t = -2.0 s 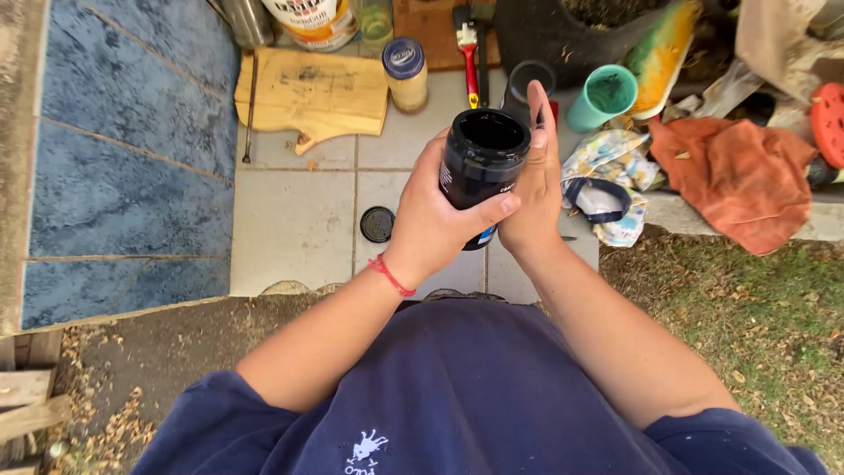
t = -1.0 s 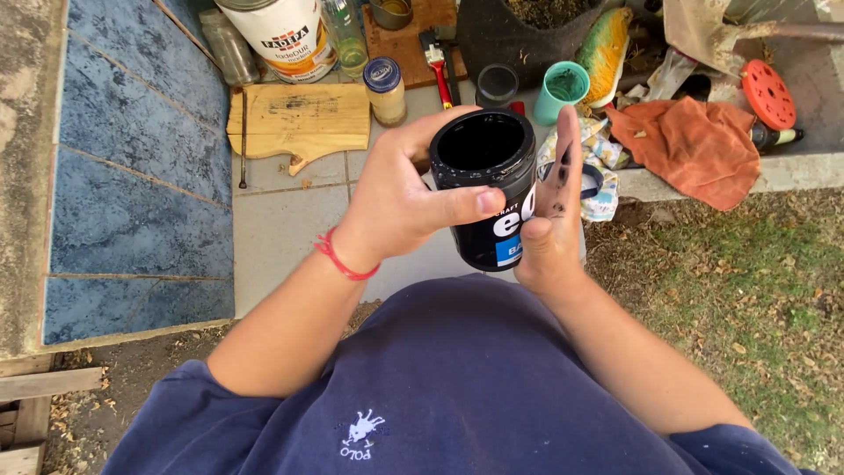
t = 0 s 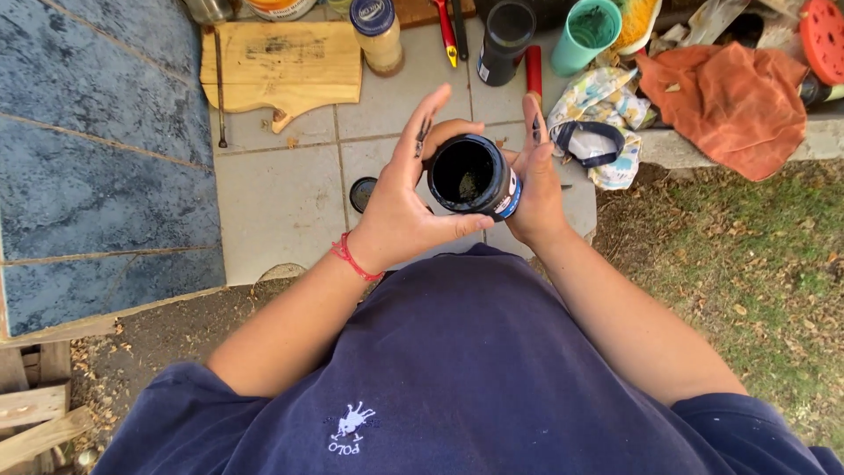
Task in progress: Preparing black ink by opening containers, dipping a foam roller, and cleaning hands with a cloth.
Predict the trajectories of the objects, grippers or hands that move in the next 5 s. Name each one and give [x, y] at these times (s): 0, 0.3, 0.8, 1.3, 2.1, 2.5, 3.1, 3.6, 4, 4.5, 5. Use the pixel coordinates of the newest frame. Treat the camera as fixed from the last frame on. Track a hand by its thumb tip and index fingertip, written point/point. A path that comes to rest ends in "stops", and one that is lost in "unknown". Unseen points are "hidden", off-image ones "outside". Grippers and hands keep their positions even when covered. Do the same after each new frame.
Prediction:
black ink jar with blue and white label: [475, 178] [470, 193] [457, 147] [444, 198] [425, 163] [413, 151] [422, 151] [429, 151] stops
patterned white cloth with navy trim: [600, 125] [600, 125] [600, 125] [600, 125] [600, 125] [600, 125] [600, 125] [600, 125] [672, 105] outside outside
left hand: [494, 222]/[445, 90] [502, 219]/[454, 89] [491, 160]/[396, 60] [483, 216]/[451, 118] [444, 161]/[427, 111] [433, 147]/[403, 96] [406, 66]/[507, 61] [521, 64]/[564, 60] [531, 76]/[576, 67] [587, 36]/[633, 28] outside
right hand: [548, 151]/[531, 98] [510, 139]/[450, 155] [550, 108]/[507, 88] [477, 109]/[436, 145] [549, 87]/[476, 82] [670, 97]/[585, 91] [670, 141]/[664, 107] [617, 143]/[637, 111] [728, 104]/[729, 97] outside outside

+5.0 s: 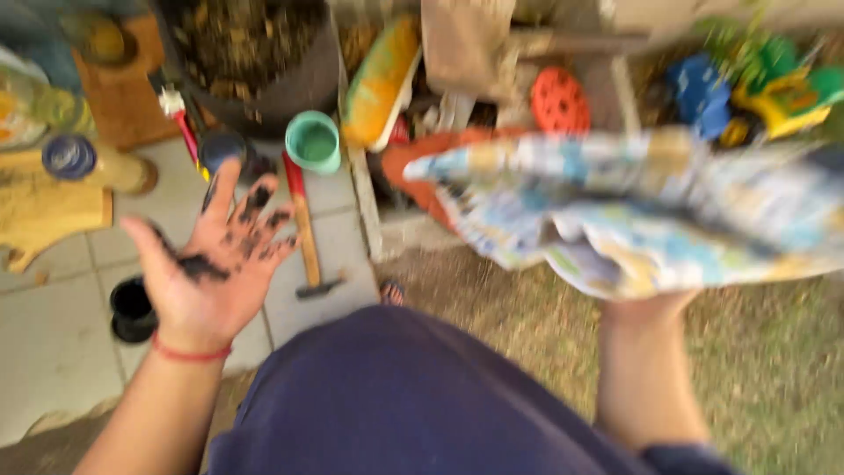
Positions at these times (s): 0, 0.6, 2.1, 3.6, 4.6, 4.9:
black ink jar with blue and white label: [235, 156] [235, 156] [235, 156] [324, 300] [432, 427] [325, 309]
round black jar lid: [223, 149] [223, 149] [223, 149] [277, 256] [392, 435] [266, 278]
patterned white cloth with navy trim: [633, 211] [475, 248] [392, 206] [441, 215] stops
left hand: [123, 221]/[236, 167] [484, 319]/[510, 198] [399, 272]/[355, 210] outside/[79, 208] outside [139, 356]/[86, 304]
right hand: [799, 80]/[770, 84] [509, 197]/[504, 188] [387, 198]/[363, 181] [248, 359]/[211, 361] [247, 361]/[224, 274] [250, 319]/[231, 256]

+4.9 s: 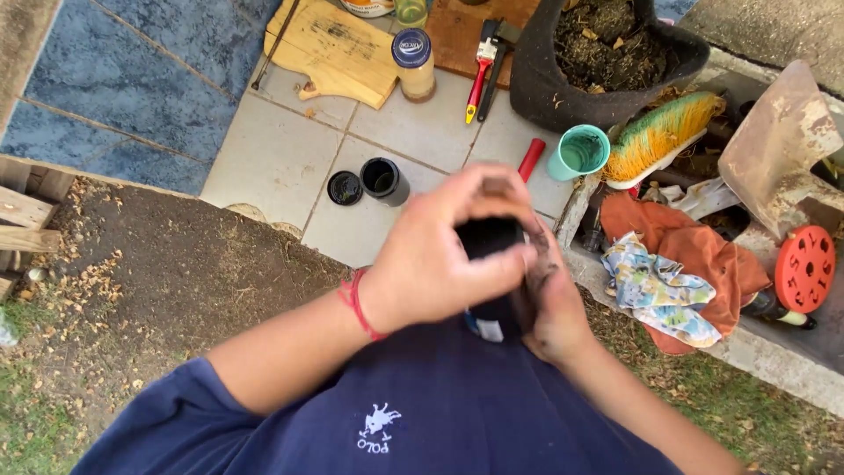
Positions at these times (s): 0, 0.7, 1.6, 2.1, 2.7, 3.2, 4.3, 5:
black ink jar with blue and white label: [497, 290] [488, 379] [540, 378] [531, 263] [515, 213] [490, 189] [425, 144] [425, 144]
round black jar lid: [489, 237] [501, 373] [540, 372] [546, 246] [531, 194] [434, 124] [286, 113] [280, 133]
left hand: [526, 257]/[523, 198] [568, 382]/[573, 382] [572, 369]/[564, 347] [545, 273]/[602, 220] [551, 238]/[549, 147] [416, 61]/[477, 93] [267, 87]/[313, 101] [269, 119]/[303, 123]
right hand: [554, 277]/[520, 211] [517, 261]/[493, 276] [469, 258]/[442, 278] [569, 233]/[528, 227] [489, 213]/[530, 161] [454, 219]/[511, 154] [449, 177]/[462, 127] [491, 88]/[501, 73]

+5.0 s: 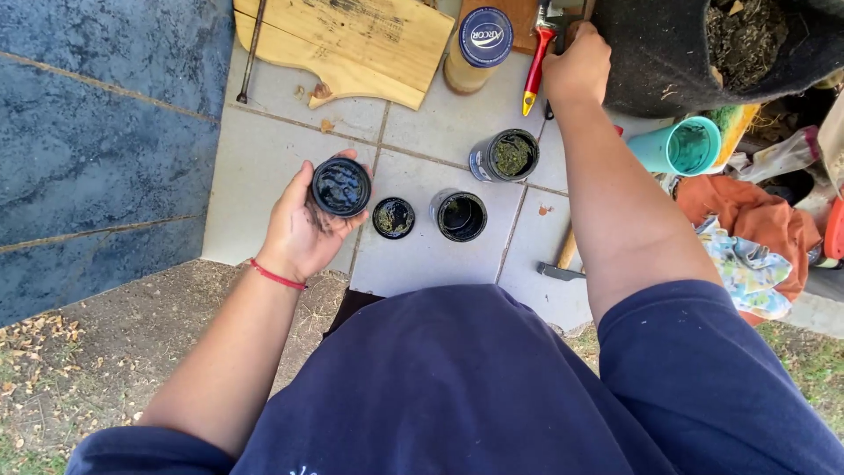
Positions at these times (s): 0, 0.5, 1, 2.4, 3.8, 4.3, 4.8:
black ink jar with blue and white label: [459, 215] [459, 215] [459, 215] [509, 313] outside outside [672, 347]
round black jar lid: [340, 187] [382, 164] [371, 154] [365, 163] stops
small foam roller with black handle: [564, 40] [658, 108] [692, 231] [757, 398] [542, 306] [535, 316] [579, 381]
left hand: [310, 162]/[352, 156] [355, 135]/[380, 139] [365, 135]/[350, 124] [501, 346]/[503, 284] outside outside outside/[557, 328]
right hand: [556, 58]/[568, 36] [647, 103]/[650, 97] [698, 228]/[686, 222] [786, 419]/[793, 395] [615, 393]/[685, 371] [587, 363]/[674, 317] [547, 360]/[637, 296]

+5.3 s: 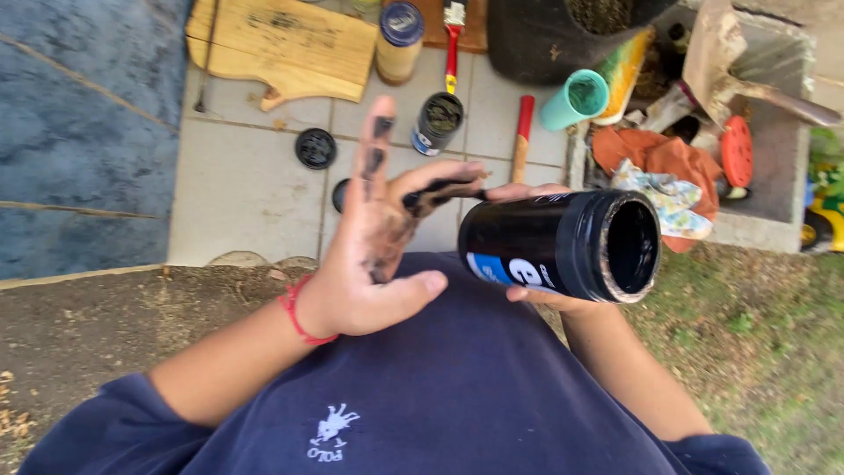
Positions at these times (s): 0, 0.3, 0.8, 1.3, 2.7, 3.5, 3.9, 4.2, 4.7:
black ink jar with blue and white label: [561, 245] [589, 252] [487, 247] [462, 165] [422, 186] [421, 173] stops
small foam roller with black handle: [468, 194] [464, 217] [529, 217] [551, 198] [583, 187] [488, 99] [480, 97] [482, 96] [509, 106]
left hand: [448, 266]/[375, 106] [448, 271]/[371, 93] [487, 293]/[440, 140] [467, 226]/[407, 115] [434, 211]/[400, 133] [429, 203]/[394, 125] stops
right hand: [511, 294]/[533, 199] [534, 285]/[531, 187] [486, 262]/[482, 198] [527, 201]/[540, 181] [578, 183]/[581, 179] [481, 99]/[483, 91] [475, 95]/[477, 88] [478, 94]/[474, 94] [511, 97]/[504, 101]

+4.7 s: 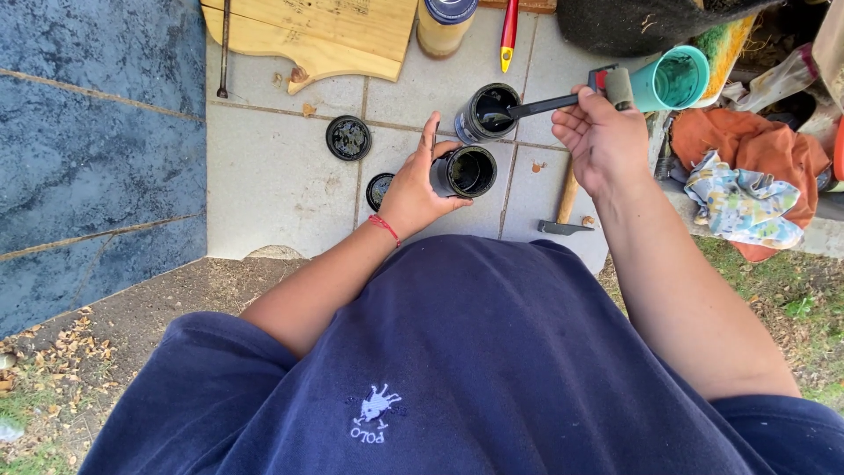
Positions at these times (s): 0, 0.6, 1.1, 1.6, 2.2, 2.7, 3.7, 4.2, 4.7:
black ink jar with blue and white label: [464, 172] [465, 171] [465, 167] [473, 173] [472, 180] [472, 179] [478, 183] [471, 173] [449, 171]
small foam roller with black handle: [580, 98] [604, 98] [616, 103] [550, 178] [509, 216] [510, 224] [545, 203] [614, 164] [550, 107]
left hand: [472, 206]/[436, 113] [474, 206]/[436, 113] [471, 199]/[432, 112] [481, 200]/[433, 114] [478, 201]/[431, 123] [480, 201]/[430, 129] [479, 208]/[443, 129] [486, 203]/[433, 115] [466, 203]/[409, 118]
right hand: [584, 87]/[575, 89] [614, 90]/[603, 93] [626, 94]/[614, 92] [536, 178]/[543, 163] [519, 201]/[494, 203] [522, 213]/[499, 221] [548, 210]/[533, 188] [630, 157]/[661, 132] [571, 116]/[557, 92]

